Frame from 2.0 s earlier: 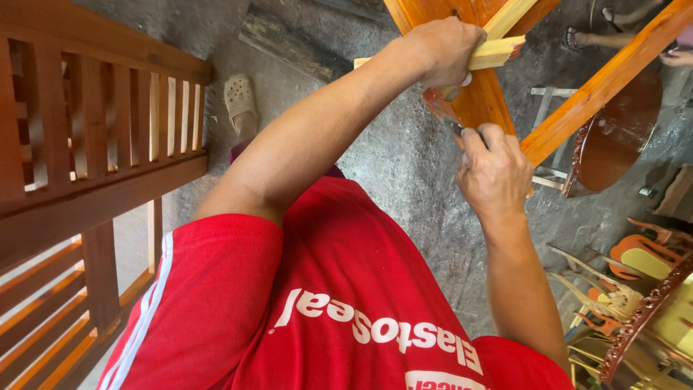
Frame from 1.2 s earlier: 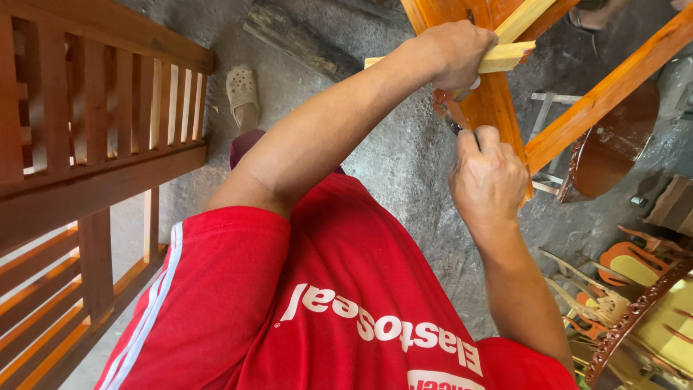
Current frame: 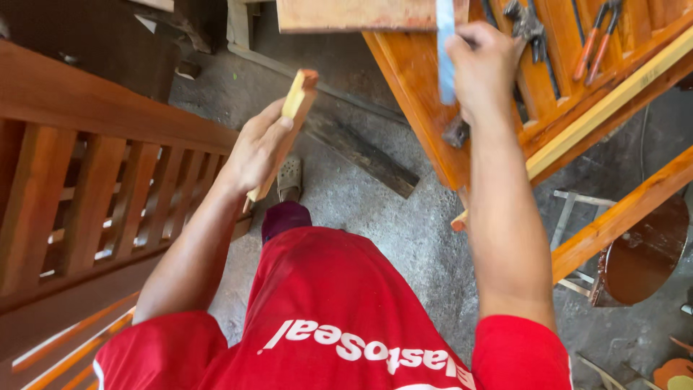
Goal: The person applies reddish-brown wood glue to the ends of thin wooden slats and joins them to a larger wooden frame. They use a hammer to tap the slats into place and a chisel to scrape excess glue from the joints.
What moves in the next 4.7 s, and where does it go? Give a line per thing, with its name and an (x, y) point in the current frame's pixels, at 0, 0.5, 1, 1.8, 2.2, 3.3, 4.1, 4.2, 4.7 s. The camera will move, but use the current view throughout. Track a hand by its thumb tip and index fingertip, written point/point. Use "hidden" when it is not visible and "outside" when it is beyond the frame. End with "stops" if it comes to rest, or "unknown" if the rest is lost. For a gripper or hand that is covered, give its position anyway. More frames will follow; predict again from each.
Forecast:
short pale wooden slat: (284, 132) (290, 110) (388, 162) (417, 243) (435, 227) (465, 218) stops
long pale wooden slat: (612, 103) (612, 103) (612, 103) (570, 175) (541, 177) (532, 168) (551, 179) (551, 169) (557, 150)
flat metal glue blade: (446, 49) (409, 26) hidden hidden hidden hidden hidden hidden hidden
claw hammer with wooden handle: (509, 54) (481, 89) (557, 180) (534, 183) (563, 172) (557, 167) (569, 166) (574, 148) hidden
left hand: (293, 120)/(301, 98) (302, 111)/(301, 85) (390, 183)/(388, 155) (426, 259)/(407, 243) (446, 245)/(424, 225) (474, 231)/(463, 217) (477, 227)/(468, 217) (478, 228)/(468, 217) (472, 227)/(463, 214)
right hand: (452, 44)/(450, 41) (481, 38)/(500, 30) (558, 158)/(570, 155) (511, 196)/(528, 170) (530, 176)/(552, 158) (529, 169)/(543, 163) (549, 172)/(564, 150) (555, 154)/(563, 131) (574, 160)/(570, 160)

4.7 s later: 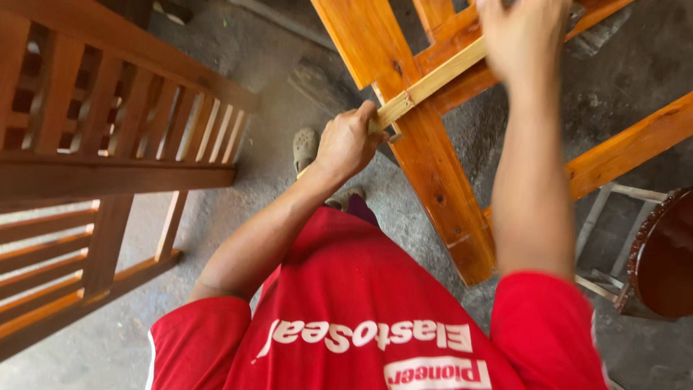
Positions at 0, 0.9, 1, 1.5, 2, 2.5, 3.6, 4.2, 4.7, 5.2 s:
short pale wooden slat: (374, 125) (362, 140) (356, 133) (324, 174) (330, 178) (328, 178) (359, 143) (360, 145) (352, 166) (336, 180)
flat metal glue blade: hidden hidden hidden outside outside outside (398, 133) (414, 139) outside outside
left hand: (386, 137)/(373, 119) (371, 127)/(367, 116) (371, 128)/(361, 125) (384, 145)/(385, 143) (383, 149)/(386, 143) (382, 142)/(381, 139) (374, 132)/(363, 134) (374, 136)/(364, 137) (379, 144)/(375, 145) (380, 156)/(387, 148)
right hand: (493, 28)/(490, 31) (349, 151)/(353, 146) (348, 146)/(349, 147) outside outside outside (395, 161)/(409, 148) (416, 166)/(426, 151) outside outside

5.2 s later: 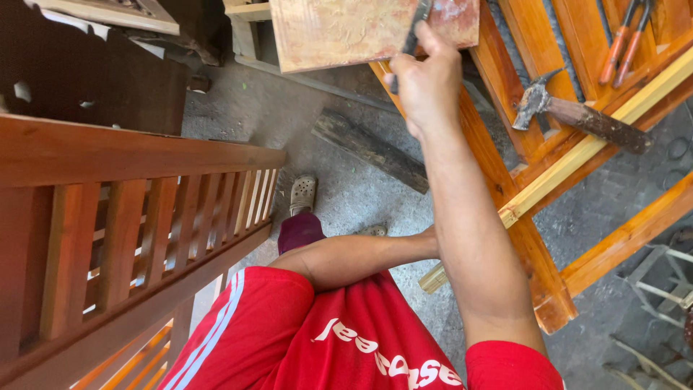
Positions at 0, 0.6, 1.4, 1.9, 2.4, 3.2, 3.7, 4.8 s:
short pale wooden slat: (439, 274) (460, 252) (468, 247) (456, 259) (454, 245) (457, 243) (458, 244) (463, 246)
flat metal glue blade: (413, 38) (392, 42) stops
left hand: (482, 255)/(478, 240) (479, 241)/(463, 236) (302, 53)/(310, 23) unknown
right hand: (398, 59)/(402, 24) (498, 259)/(500, 250) (466, 255)/(456, 248) (455, 265)/(447, 258) (453, 251)/(442, 246) (454, 251)/(443, 246) (455, 251)/(444, 246) (475, 257)/(469, 252)

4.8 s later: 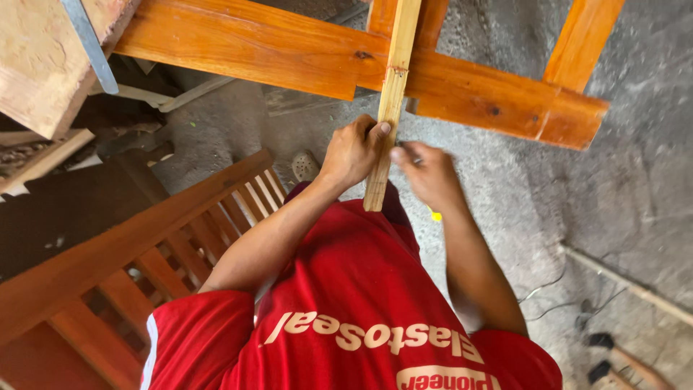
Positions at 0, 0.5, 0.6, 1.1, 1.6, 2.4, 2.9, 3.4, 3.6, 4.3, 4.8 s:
short pale wooden slat: (384, 141) (387, 112) (394, 109) stops
claw hammer with wooden handle: hidden hidden hidden outside (482, 57) (487, 59) (461, 38) (473, 59) (458, 83) (463, 78) (490, 57)
left hand: (386, 123)/(376, 134) (392, 118)/(374, 88) stops

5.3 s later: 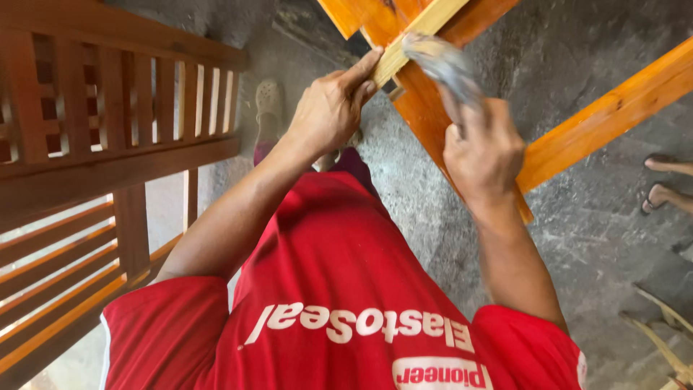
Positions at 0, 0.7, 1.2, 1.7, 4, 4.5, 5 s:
short pale wooden slat: (378, 78) (377, 72) (380, 68) (383, 70) (346, 104) stops
claw hammer with wooden handle: (453, 92) (443, 86) (476, 84) (447, 81) (446, 209) (420, 204) (434, 184)
right hand: (470, 120)/(477, 77) (463, 116)/(472, 67) (471, 114)/(484, 68) (462, 118)/(474, 67) (410, 166)/(467, 145) (396, 209)/(448, 196) (410, 189)/(462, 174)

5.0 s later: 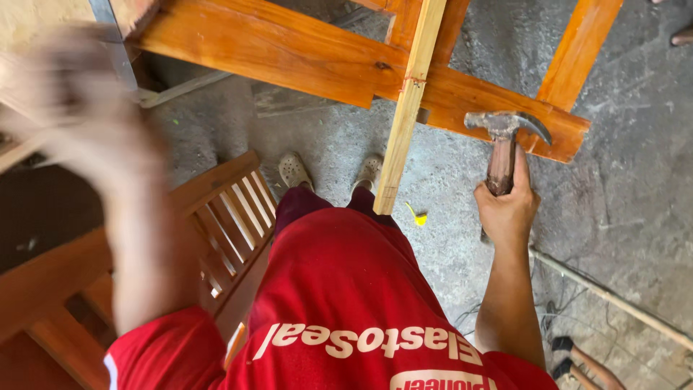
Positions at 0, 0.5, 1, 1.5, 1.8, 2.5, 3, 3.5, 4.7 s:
short pale wooden slat: (398, 146) (398, 146) (417, 95) (414, 92) (416, 98) (395, 121) (393, 120) (401, 121) (392, 113)
claw hammer with wooden handle: (501, 163) (523, 119) (544, 103) (477, 99) (479, 100) (472, 96) (503, 89) (485, 95) (463, 89)
right hand: (483, 179)/(519, 141) (510, 144)/(532, 98) (532, 128)/(554, 80) (496, 108)/(499, 77) (502, 111)/(503, 78) (498, 106)/(497, 69) (507, 113)/(512, 75) (497, 111)/(496, 71) (488, 103)/(483, 67)

